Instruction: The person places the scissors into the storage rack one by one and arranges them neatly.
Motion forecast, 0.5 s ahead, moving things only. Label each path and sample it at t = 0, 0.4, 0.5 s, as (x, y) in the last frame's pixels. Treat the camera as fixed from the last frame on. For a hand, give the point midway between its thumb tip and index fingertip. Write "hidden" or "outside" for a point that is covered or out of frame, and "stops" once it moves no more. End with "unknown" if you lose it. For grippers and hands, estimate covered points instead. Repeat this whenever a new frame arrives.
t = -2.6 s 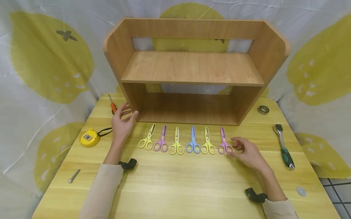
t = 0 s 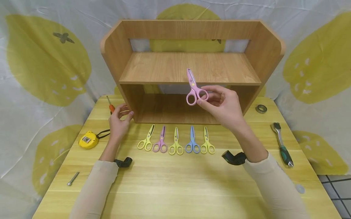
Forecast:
pink scissors: (195, 89) (176, 73) (170, 69)
right hand: (196, 96) (175, 79) (168, 74)

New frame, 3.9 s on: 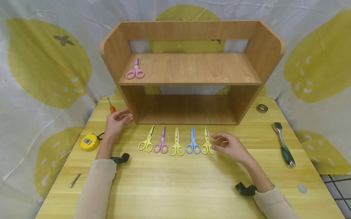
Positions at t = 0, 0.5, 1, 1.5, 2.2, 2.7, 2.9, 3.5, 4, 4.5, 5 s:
yellow scissors: (208, 142) (208, 142) (208, 142) (208, 143) (210, 140) (208, 132) (206, 128) (191, 99) (174, 71) (158, 67) (154, 69)
right hand: (208, 143) (208, 150) (206, 151) (208, 150) (210, 145) (208, 139) (207, 135) (193, 108) (173, 77) (156, 70) (151, 71)

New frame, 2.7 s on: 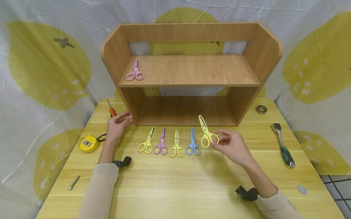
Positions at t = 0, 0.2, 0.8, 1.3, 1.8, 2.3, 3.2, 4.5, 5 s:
yellow scissors: (207, 133) (206, 129) (191, 100) (174, 72) (158, 69) (154, 71) stops
right hand: (208, 140) (207, 136) (192, 109) (172, 78) (155, 72) (151, 73) (158, 74) (196, 132) (196, 143)

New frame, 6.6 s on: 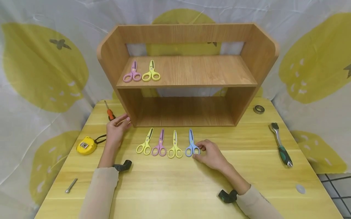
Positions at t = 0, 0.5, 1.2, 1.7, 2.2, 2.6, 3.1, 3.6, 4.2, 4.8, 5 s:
blue scissors: (192, 145) (193, 144) (197, 128) (199, 97) (186, 73) (177, 69) (171, 70) stops
right hand: (191, 152) (192, 150) (197, 136) (201, 106) (185, 79) (176, 73) (169, 72) (168, 76) (173, 75) (184, 105) (185, 117)

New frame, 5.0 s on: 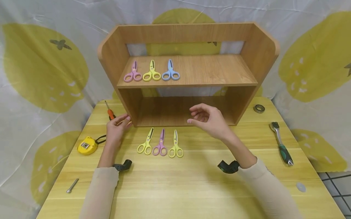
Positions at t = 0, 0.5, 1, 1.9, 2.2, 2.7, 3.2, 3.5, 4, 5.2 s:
yellow scissors: (176, 145) (176, 145) (176, 145) (175, 146) (176, 146) (177, 144) (179, 142) (181, 138) (190, 120) (193, 68)
right hand: (185, 117) (182, 138) (176, 148) (173, 153) (174, 153) (176, 150) (178, 148) (180, 144) (191, 128) (191, 70)

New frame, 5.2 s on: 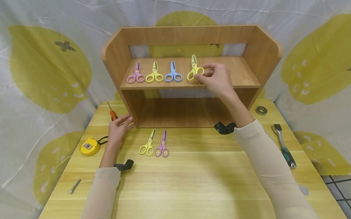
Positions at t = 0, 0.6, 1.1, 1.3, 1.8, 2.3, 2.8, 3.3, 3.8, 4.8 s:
right hand: (193, 72) (192, 76) (195, 75) (199, 79) (190, 111) (172, 139) (166, 146) (162, 150) (159, 154) (165, 149)

